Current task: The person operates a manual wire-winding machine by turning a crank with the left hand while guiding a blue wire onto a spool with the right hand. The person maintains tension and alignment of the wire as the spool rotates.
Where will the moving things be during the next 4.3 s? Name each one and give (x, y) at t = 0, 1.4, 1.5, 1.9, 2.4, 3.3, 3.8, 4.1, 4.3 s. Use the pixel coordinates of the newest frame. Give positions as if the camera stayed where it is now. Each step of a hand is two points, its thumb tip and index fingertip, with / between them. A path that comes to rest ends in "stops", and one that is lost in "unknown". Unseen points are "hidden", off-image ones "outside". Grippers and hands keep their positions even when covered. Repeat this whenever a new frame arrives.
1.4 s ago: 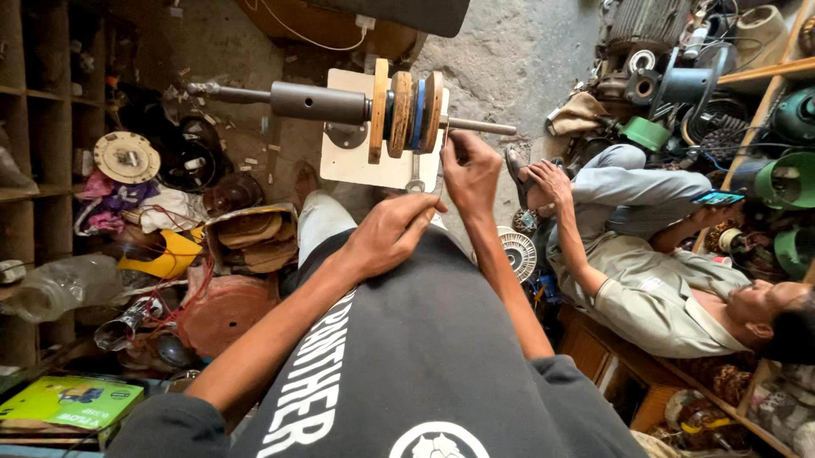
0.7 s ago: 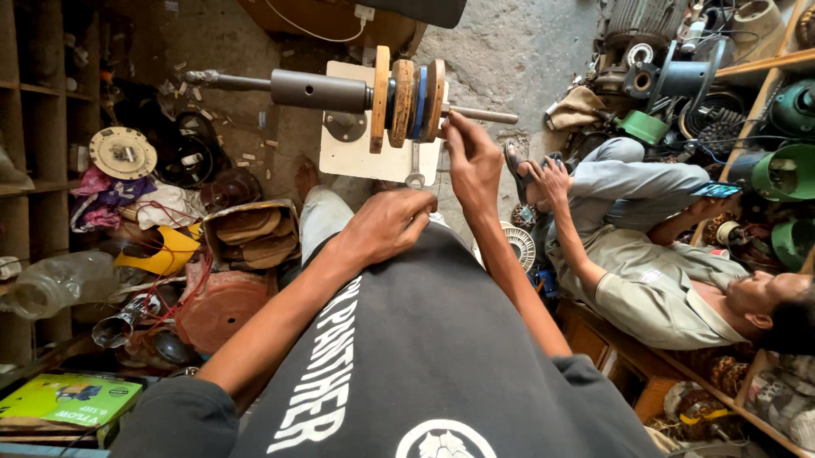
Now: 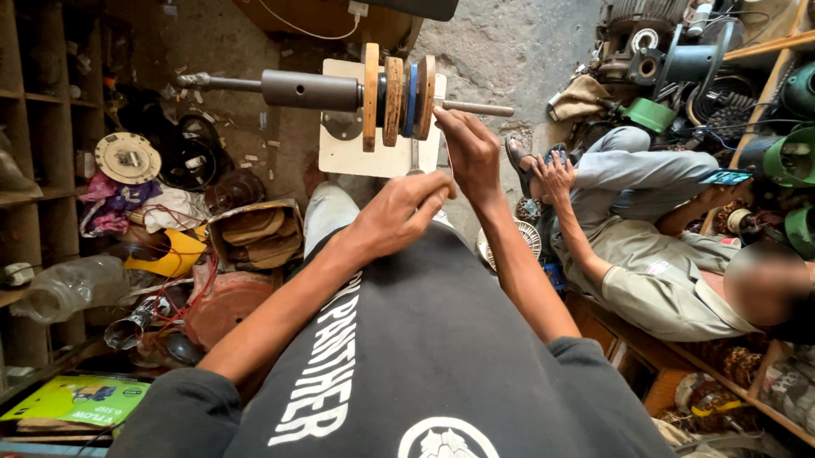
wooden disc winding spool: (399, 98) (399, 98) (399, 98) (399, 98) (399, 98) (399, 98) (390, 125) (382, 121) (386, 120)
left hand: (443, 196)/(449, 194) (438, 179)/(443, 181) (443, 183)/(448, 181) (438, 181)/(444, 183) (435, 178)/(440, 182) (426, 170)/(414, 168) (442, 108)/(440, 92) (425, 107)/(442, 84) (413, 111)/(440, 87)
right hand: (447, 127)/(440, 108) (453, 118)/(464, 111) (444, 116)/(454, 113) (448, 123)/(446, 107) (447, 123)/(451, 113) (469, 173)/(458, 160) (443, 187)/(452, 170) (431, 173)/(434, 152) (441, 151)/(435, 133)

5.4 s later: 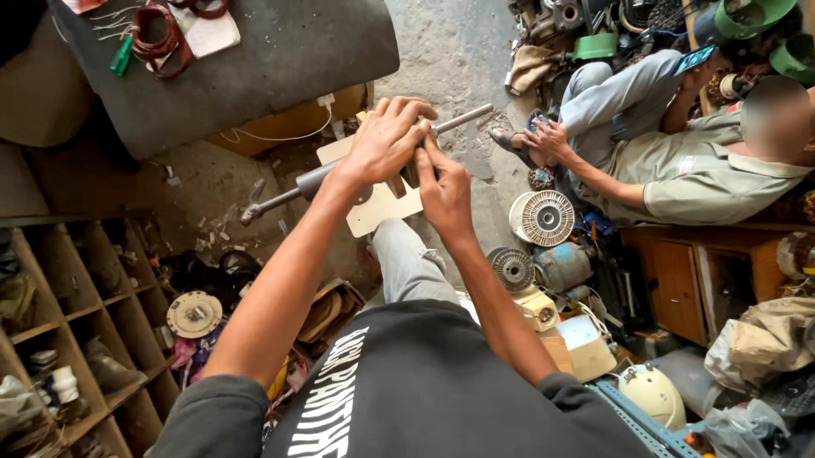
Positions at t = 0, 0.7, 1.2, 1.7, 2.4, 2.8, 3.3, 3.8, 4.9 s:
wooden disc winding spool: (401, 153) (407, 157) (413, 155) (414, 151) (409, 144) (415, 142) (403, 137) (406, 150) (393, 140)
metal crank handle: (250, 214) (250, 214) (250, 214) (250, 214) (275, 238) (274, 245) (236, 172) (257, 268) (210, 187)
thin winding wire: hidden hidden (438, 176) (437, 168) (426, 150) (444, 188) (443, 199) (440, 199) (432, 202)
left hand: (424, 126)/(432, 116) (433, 136)/(436, 116) (433, 133)/(437, 115) (423, 116)/(434, 100) (278, 261)/(300, 262) (271, 267)/(273, 250) (216, 148)/(196, 131) (243, 270)/(236, 245) (192, 194)/(172, 170)
right hand: (420, 149)/(427, 122) (439, 179)/(437, 157) (445, 188)/(443, 177) (439, 180)/(435, 168) (434, 172)/(431, 150) (449, 199)/(448, 197) (456, 220)/(450, 215) (451, 217)/(443, 218) (445, 230)/(439, 234)

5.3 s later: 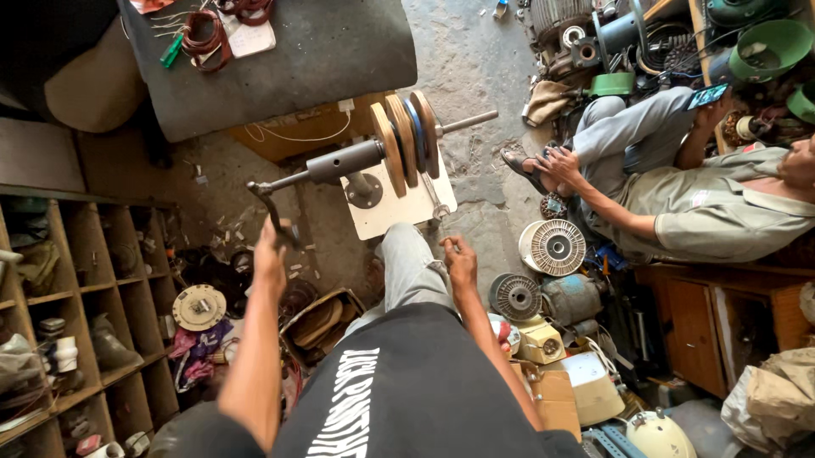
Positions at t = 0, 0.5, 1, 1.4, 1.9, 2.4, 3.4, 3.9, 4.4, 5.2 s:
metal crank handle: (274, 216) (214, 153) (277, 224) (226, 168) (271, 226) (234, 151) (257, 172) (212, 176) (265, 219) (268, 218)
thin winding wire: (436, 210) (434, 205) (434, 202) (431, 195) stops
left hand: (266, 223)/(278, 218) (208, 165)/(186, 144) (270, 232)/(278, 221) (206, 178)/(206, 154) (261, 232)/(266, 224) (224, 159)/(215, 143) (239, 179)/(237, 168) (204, 184)/(187, 159) (259, 234)/(263, 221) (264, 234)/(276, 227)
right hand: (445, 240)/(439, 243) (445, 233)/(439, 237) (440, 221)/(434, 225) (439, 218)/(433, 223) (438, 214)/(432, 218) (438, 220)/(433, 224) (434, 211)/(429, 215) stops

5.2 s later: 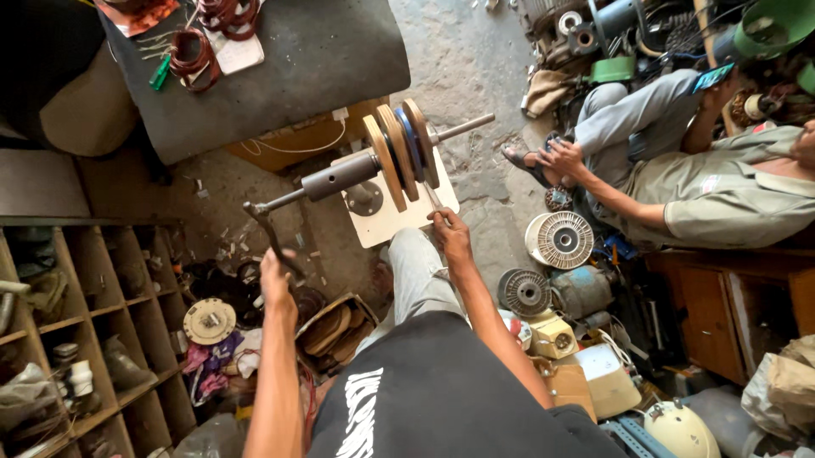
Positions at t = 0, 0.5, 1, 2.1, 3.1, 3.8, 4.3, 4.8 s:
metal crank handle: (270, 237) (240, 181) (214, 250) (221, 190) (253, 182) (223, 181) (264, 239) (249, 172)
left hand: (267, 252)/(279, 243) (225, 178)/(232, 164) (215, 237)/(208, 213) (220, 200)/(199, 179) (236, 176)/(254, 165) (204, 184)/(175, 169) (259, 250)/(263, 230) (232, 176)/(243, 166)

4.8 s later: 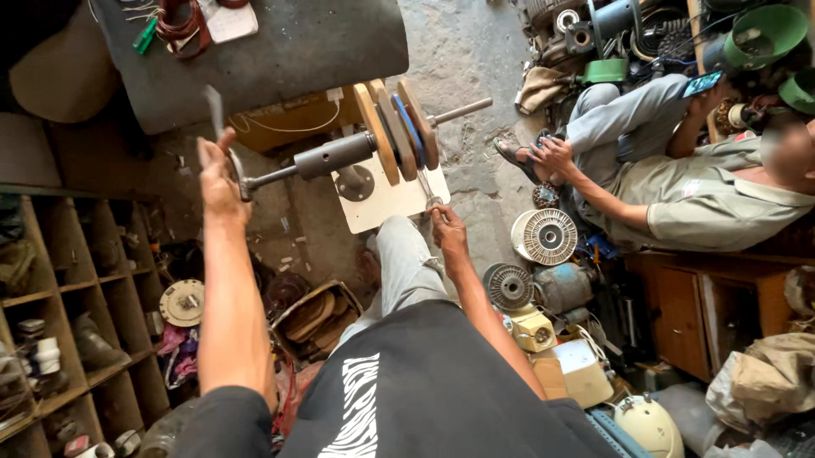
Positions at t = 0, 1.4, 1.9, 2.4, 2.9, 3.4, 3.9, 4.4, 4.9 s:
wooden disc winding spool: (396, 130) (379, 125) (397, 128) (389, 122) (400, 130) (394, 136) (392, 138) (400, 142) (390, 133)
metal crank handle: (228, 146) (179, 179) (256, 199) (201, 152) (251, 208) (219, 152) (229, 238) (242, 198) (207, 165)
left hand: (210, 150)/(222, 139) (176, 192)/(166, 167) (249, 206)/(273, 212) (189, 149)/(174, 120) (252, 237)/(252, 215) (200, 141)/(188, 123) (210, 230)/(235, 229) (238, 177)/(245, 165) (190, 168)/(173, 143)
right hand: (435, 212)/(428, 214) (426, 208)/(420, 212) (425, 205)/(418, 208) (428, 202)/(421, 206) (426, 199)/(420, 201) stops

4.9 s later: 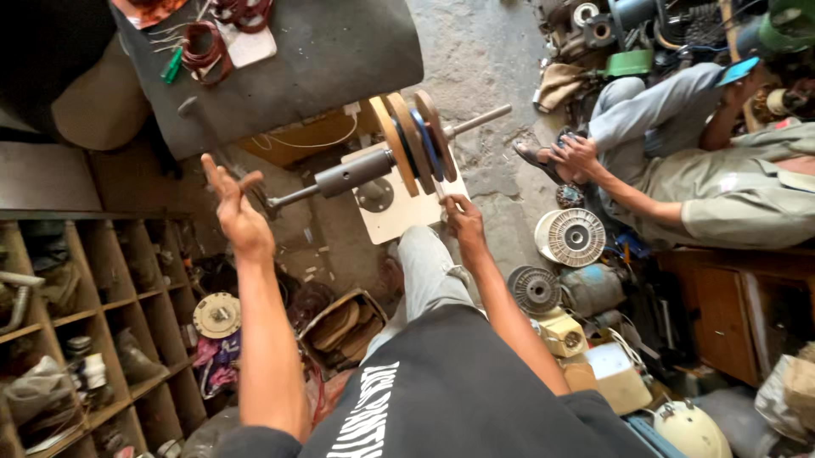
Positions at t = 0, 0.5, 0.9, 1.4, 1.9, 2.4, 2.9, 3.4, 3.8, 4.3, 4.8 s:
metal crank handle: (239, 176) (270, 247) (262, 180) (250, 240) (273, 206) (238, 185) (278, 222) (254, 157) (276, 224) (278, 190) (220, 197)
left hand: (224, 179)/(208, 156) (258, 245)/(257, 221) (239, 168)/(251, 161) (235, 242)/(230, 217) (266, 185)/(284, 188) (227, 197)/(222, 170) (275, 243)/(282, 228) (233, 162)/(259, 146) (263, 242)/(270, 224) (262, 178)/(281, 175) (216, 214)/(202, 179)

